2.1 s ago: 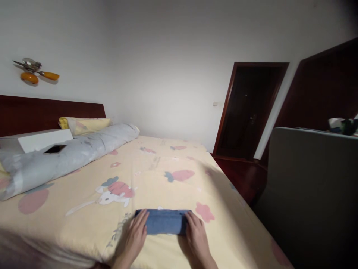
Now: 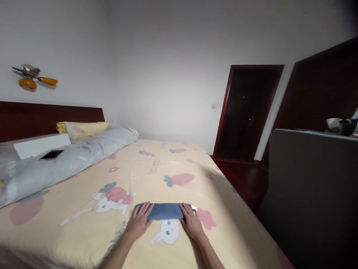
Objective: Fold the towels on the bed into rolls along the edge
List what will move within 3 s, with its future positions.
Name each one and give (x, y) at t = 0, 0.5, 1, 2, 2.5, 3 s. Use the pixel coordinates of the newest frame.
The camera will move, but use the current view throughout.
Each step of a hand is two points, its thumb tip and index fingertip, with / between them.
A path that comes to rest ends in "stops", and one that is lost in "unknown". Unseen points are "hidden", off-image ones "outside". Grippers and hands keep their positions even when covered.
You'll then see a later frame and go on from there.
gray-blue rolled towel: (165, 211) (165, 212) (180, 217) (218, 216) (230, 197) (237, 178)
left hand: (148, 220)/(153, 205) (138, 218)/(146, 206) (158, 244)/(159, 234) outside/(181, 257) unknown
right hand: (182, 218)/(179, 205) (189, 219)/(186, 214) (205, 201)/(202, 196) (231, 189)/(225, 189) (241, 177)/(233, 175) (255, 180)/(248, 175)

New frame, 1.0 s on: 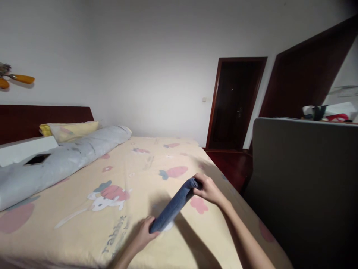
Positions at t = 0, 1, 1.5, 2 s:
gray-blue rolled towel: (175, 205) (207, 200) (219, 182) (225, 165)
left hand: (156, 232)/(157, 223) (178, 259)/(178, 241) unknown
right hand: (196, 189)/(193, 185) (218, 175)/(213, 176) (228, 164)/(221, 163) (240, 166)/(234, 162)

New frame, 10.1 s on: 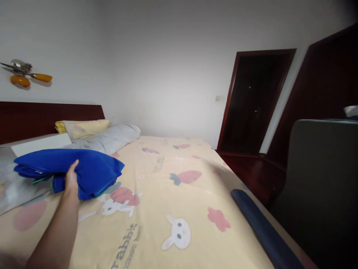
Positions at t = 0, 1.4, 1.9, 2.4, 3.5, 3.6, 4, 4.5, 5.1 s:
bright blue towel: hidden (93, 200) (144, 228) (171, 247) (170, 245) (171, 243) (182, 243) (183, 249) (185, 245)

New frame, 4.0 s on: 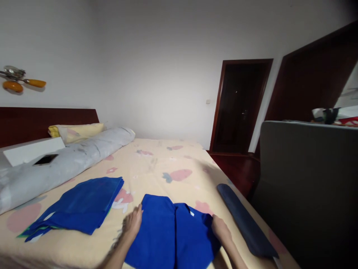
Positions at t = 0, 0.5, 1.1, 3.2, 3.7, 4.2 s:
bright blue towel: (172, 235) (173, 239) (175, 236) (169, 223) stops
left hand: (140, 211)/(141, 207) (124, 206)/(125, 205) (129, 197)/(132, 196) unknown
right hand: (215, 221)/(211, 221) (222, 219)/(215, 212) (220, 209)/(216, 209) (234, 222)/(238, 227) (252, 244)/(248, 237) (203, 229)/(203, 220)

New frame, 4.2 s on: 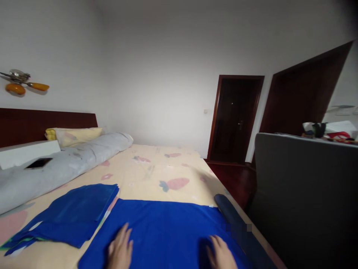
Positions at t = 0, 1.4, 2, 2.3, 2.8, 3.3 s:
left hand: (127, 242)/(131, 231) (159, 237)/(162, 222) (130, 209)/(128, 202) (126, 209)/(124, 201) (126, 209)/(124, 201) (165, 215)/(166, 205)
right hand: (198, 243)/(199, 233) (168, 239)/(164, 223) (200, 216)/(202, 208) (213, 209)/(211, 209) (211, 213)/(214, 207) (170, 216)/(169, 206)

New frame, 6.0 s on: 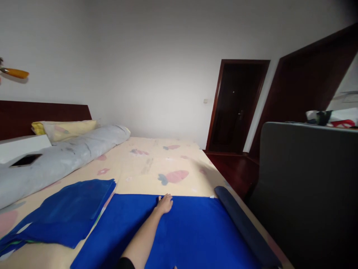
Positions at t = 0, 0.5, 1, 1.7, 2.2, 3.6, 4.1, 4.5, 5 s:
bright blue towel: (164, 230) (165, 226) (165, 217) (161, 206) (162, 199) (166, 185) (164, 191) (166, 223) (166, 231)
left hand: (174, 203)/(173, 198) (172, 195)/(170, 191) (167, 169)/(165, 167) (137, 160)/(137, 157) (133, 160)/(133, 161) (141, 149)/(139, 152) (136, 188)/(135, 194) unknown

